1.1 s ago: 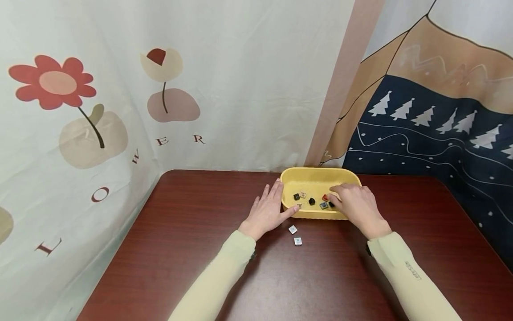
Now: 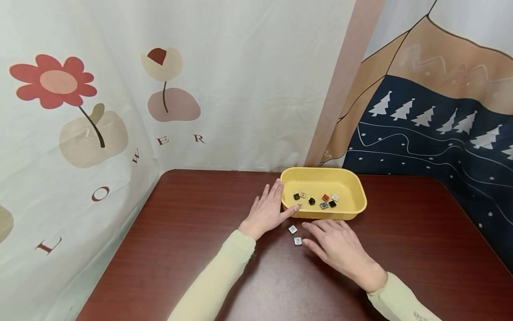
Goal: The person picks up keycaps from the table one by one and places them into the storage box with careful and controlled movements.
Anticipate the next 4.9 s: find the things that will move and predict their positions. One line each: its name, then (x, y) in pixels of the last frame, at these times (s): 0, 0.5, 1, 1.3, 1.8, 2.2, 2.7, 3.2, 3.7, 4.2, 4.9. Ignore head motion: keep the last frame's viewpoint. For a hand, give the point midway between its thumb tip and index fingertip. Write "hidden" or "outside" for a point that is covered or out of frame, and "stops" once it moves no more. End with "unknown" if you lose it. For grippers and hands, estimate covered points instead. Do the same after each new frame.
white square keycap: (297, 241) (297, 241) hidden hidden hidden hidden hidden hidden hidden (323, 207) (323, 193)
right hand: (296, 234) (287, 246) (285, 248) (288, 250) (290, 252) (294, 252) (299, 251) (301, 248) (306, 231) (313, 210) (313, 194)

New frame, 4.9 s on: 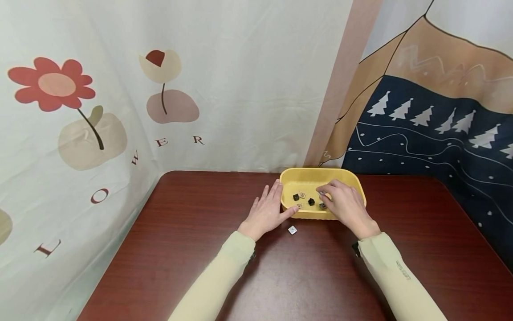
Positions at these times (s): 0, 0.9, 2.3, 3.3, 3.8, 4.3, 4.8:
white square keycap: (292, 230) (292, 230) (292, 230) hidden hidden hidden (309, 227)
right hand: (313, 195) (311, 196) (312, 205) (278, 237) (284, 236) (291, 241) (302, 229)

